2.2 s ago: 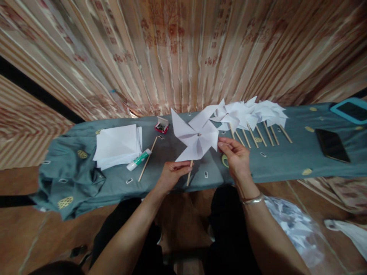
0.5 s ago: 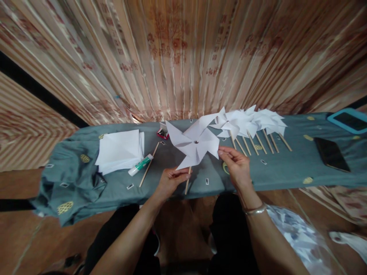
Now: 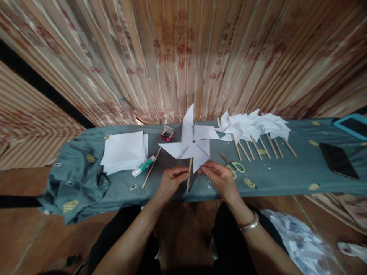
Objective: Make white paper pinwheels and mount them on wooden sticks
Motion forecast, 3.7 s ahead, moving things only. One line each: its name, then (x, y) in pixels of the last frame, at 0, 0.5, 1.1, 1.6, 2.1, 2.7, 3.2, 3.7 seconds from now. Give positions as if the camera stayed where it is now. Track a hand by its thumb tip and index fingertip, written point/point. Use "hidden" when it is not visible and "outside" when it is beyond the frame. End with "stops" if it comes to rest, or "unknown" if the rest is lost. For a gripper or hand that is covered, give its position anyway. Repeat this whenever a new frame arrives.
white paper pinwheel on a wooden stick: (194, 142) (197, 145) (197, 144) (195, 143) (193, 141) (214, 125) (229, 125) (227, 126)
left hand: (192, 174)/(192, 171) (194, 178)/(193, 175) (193, 177)/(193, 173) (193, 175)/(193, 172) (195, 175)/(193, 171) (203, 164)/(200, 158) (199, 165)/(198, 159) (198, 165)/(197, 159)
right hand: (201, 168)/(201, 167) (229, 154)/(230, 149) (217, 160)/(218, 155) (196, 173)/(196, 172) (206, 171)/(204, 172) (212, 166)/(211, 169) (234, 150)/(236, 155) (233, 150)/(235, 153)

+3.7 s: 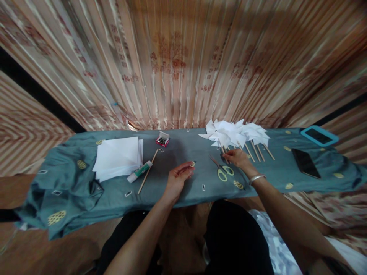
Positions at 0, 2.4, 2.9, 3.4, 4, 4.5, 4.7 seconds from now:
square sheet of white paper: (118, 154) (121, 154) (121, 153) (121, 152) (125, 148) (177, 153) (183, 176)
right hand: (223, 155)/(225, 158) (123, 168)/(123, 167) (122, 166)/(125, 166) (120, 167)/(126, 164) (127, 148)/(137, 153) (194, 172)/(190, 168) (197, 193)/(190, 190)

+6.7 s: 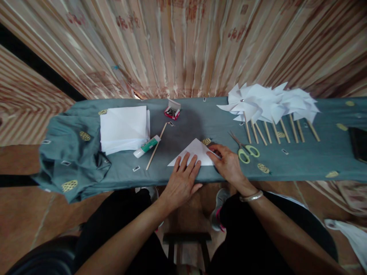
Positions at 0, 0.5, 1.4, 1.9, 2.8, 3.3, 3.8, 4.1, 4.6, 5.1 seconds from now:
square sheet of white paper: (195, 154) (195, 154) (198, 156) (199, 156) (183, 155) (188, 150) (197, 156) (197, 159) (200, 165) (200, 159)
left hand: (201, 185)/(200, 163) (202, 185)/(200, 163) (173, 184)/(174, 165) (179, 175)/(178, 156) (192, 169)/(199, 163) (190, 159)/(172, 132) (189, 170)/(202, 152) (192, 171)/(195, 171) (189, 175)/(194, 175) (188, 173)/(192, 170)
right hand: (209, 152)/(208, 149) (207, 155)/(206, 148) (226, 163)/(222, 149) (221, 167)/(220, 162) (216, 176)/(206, 166) (200, 158)/(199, 146) (208, 170)/(212, 148) (218, 169)/(212, 151) (222, 168)/(215, 163) (222, 172)/(217, 172)

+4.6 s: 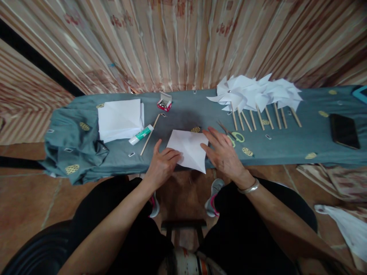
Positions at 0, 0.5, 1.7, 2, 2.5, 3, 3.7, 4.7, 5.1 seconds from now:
square sheet of white paper: (188, 149) (188, 144) (187, 143) (187, 142) (188, 142) (188, 142) (188, 143) (191, 143) (193, 137)
left hand: (177, 157)/(182, 158) (178, 157)/(182, 155) (195, 165)/(194, 144) (196, 164)/(194, 143) (198, 163)/(194, 142) (199, 163)/(193, 142) (197, 164)/(192, 142) (174, 152)/(173, 138) (179, 145)/(175, 139)
right hand: (207, 150)/(202, 147) (207, 154)/(203, 155) (206, 144)/(203, 144) (206, 143)/(204, 144) (206, 143)/(203, 143) (206, 143)/(204, 144) (197, 159)/(189, 150) (211, 150)/(209, 140) (217, 145)/(212, 145)

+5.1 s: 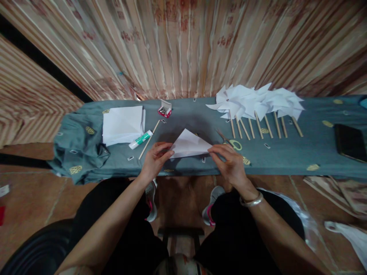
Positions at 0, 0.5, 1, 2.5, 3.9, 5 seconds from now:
square sheet of white paper: (189, 144) (191, 139) (179, 129) (180, 125) (167, 117) (157, 115)
scissors with light green handles: (229, 142) (229, 142) (227, 143) (179, 153) (198, 155) (190, 172)
left hand: (174, 151)/(172, 145) (181, 151)/(179, 151) (166, 133)/(163, 131) (166, 128)/(164, 129) (152, 126)/(152, 126) (143, 124)/(144, 124)
right hand: (212, 153)/(207, 152) (218, 145)/(213, 143) (228, 147)/(229, 141) (194, 133)/(191, 134) (197, 163)/(201, 159) (189, 182)/(189, 171)

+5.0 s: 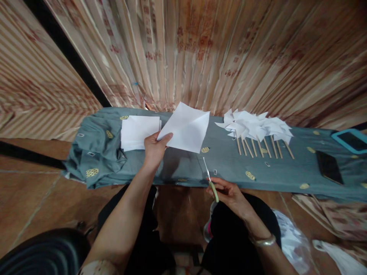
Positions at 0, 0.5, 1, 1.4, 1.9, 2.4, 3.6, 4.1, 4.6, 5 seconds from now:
square sheet of white paper: (186, 128) (177, 122) (190, 129) (192, 131) (193, 132) (192, 133) (192, 134) (195, 138) (197, 139) (198, 140)
scissors with light green handles: (210, 182) (210, 164) (211, 167) stops
left hand: (173, 134)/(171, 134) (168, 132)/(164, 133) (178, 136)/(174, 137) (180, 138)/(177, 137) (180, 138)/(177, 137) (181, 139)/(177, 138) (181, 140)/(177, 139) (184, 142)/(180, 142) (185, 143)/(182, 143) (187, 144)/(183, 144)
right hand: (208, 191)/(206, 181) (212, 170)/(203, 163) (213, 175)/(200, 168) (212, 174)/(200, 167) (211, 174)/(199, 168) (209, 175)/(199, 168) (204, 176)/(198, 169) (204, 175)/(198, 168) (205, 176)/(200, 170) (206, 175)/(203, 167)

